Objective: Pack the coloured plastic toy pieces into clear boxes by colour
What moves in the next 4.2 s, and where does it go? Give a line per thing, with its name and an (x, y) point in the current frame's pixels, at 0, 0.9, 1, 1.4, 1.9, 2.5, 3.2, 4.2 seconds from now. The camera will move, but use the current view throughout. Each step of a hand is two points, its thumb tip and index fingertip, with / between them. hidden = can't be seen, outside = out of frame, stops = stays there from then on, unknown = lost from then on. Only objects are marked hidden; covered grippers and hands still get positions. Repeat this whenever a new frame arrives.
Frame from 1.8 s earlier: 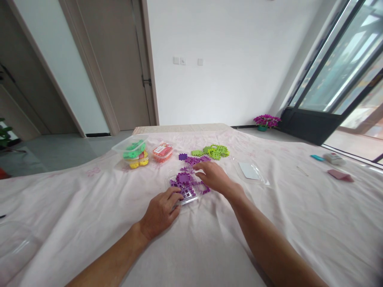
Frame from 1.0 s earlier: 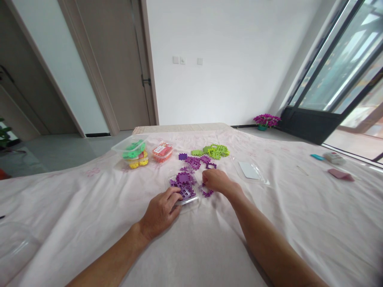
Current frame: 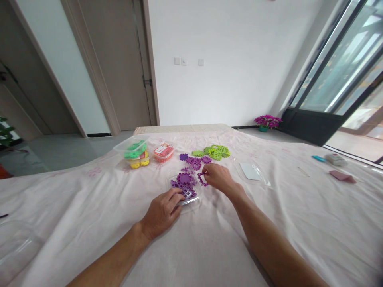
purple square frame piece: (203, 179) (203, 182) (202, 181) (203, 180) (207, 188) (206, 178) (190, 178) hidden
right hand: (209, 175)/(204, 174) (207, 178)/(201, 178) (206, 178)/(201, 177) (210, 177)/(204, 175) (209, 181)/(203, 176) (212, 176)/(207, 173) (193, 177)/(191, 172) (195, 185)/(196, 189)

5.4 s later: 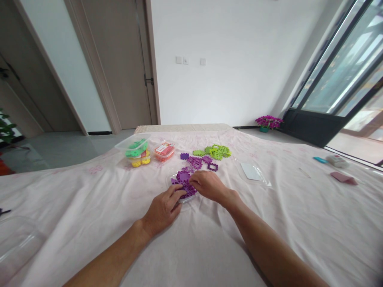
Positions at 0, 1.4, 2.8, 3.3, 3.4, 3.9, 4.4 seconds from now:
dark purple square frame piece: (213, 167) (213, 167) (206, 171) (207, 169) (207, 169) (203, 171) (203, 171)
right hand: (193, 182)/(194, 187) (200, 179)/(196, 180) (206, 174)/(204, 174) (212, 168)/(209, 169) (211, 168)/(209, 169) (208, 170)/(206, 174) (209, 170)/(205, 171)

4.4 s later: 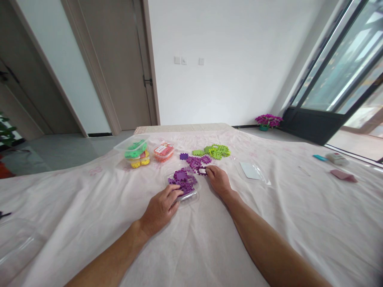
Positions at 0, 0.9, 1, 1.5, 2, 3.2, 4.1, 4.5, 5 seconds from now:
clear plastic box of purple pieces: (184, 187) (184, 187) (184, 187) (185, 190) (187, 192) (186, 191) (174, 182) (177, 185) (184, 193)
dark purple square frame piece: (202, 171) (201, 171) (201, 171) (206, 164) (190, 176) (187, 178) (178, 179) stops
left hand: (176, 201)/(183, 194) (177, 201)/(183, 196) (177, 201)/(182, 196) (178, 202)/(183, 197) (180, 204)/(185, 199) (181, 204)/(187, 199) (168, 191)/(171, 188) (172, 196)/(176, 194) (178, 205)/(182, 205)
right hand: (208, 170)/(205, 171) (206, 172)/(205, 175) (206, 172)/(204, 175) (210, 166)/(208, 166) (192, 175)/(191, 174) (191, 184)/(190, 183) (191, 186)/(189, 175) (192, 184)/(193, 177) (194, 178)/(190, 170)

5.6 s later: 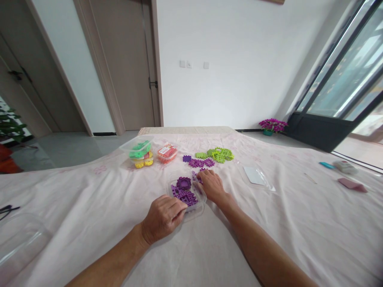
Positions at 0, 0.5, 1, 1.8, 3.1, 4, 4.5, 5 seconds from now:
purple toothed toy piece: (198, 177) (198, 177) (199, 178) (206, 174) (185, 181) stops
left hand: (182, 210)/(187, 209) (181, 196)/(182, 193) (184, 196)/(184, 191) (179, 190)/(182, 185) (181, 191)/(181, 179) (180, 191)/(181, 182) stops
right hand: (197, 182)/(199, 179) (197, 182)/(201, 179) (198, 181)/(202, 181) (209, 166)/(210, 174) (189, 178)/(191, 184) (189, 185)/(190, 189) (189, 185)/(188, 188) (207, 173)/(206, 165)

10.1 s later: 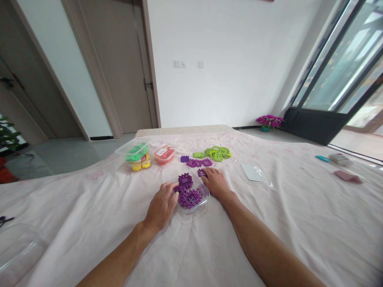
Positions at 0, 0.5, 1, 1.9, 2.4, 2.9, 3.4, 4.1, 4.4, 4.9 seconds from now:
purple square lattice piece: (202, 173) (202, 174) (206, 168) (188, 174) (185, 179) stops
purple square grid piece: (203, 191) (203, 191) (203, 191) (203, 191) (203, 191) (203, 191) (207, 190) (199, 172) (198, 170) (197, 166)
right hand: (203, 176)/(202, 170) (202, 177)/(203, 170) (203, 171)/(205, 167) (190, 181)/(189, 174) (188, 184)/(185, 174) (205, 180)/(203, 175) (209, 193)/(206, 185) (203, 170)/(201, 168) (203, 168)/(201, 165) (203, 166)/(201, 161)

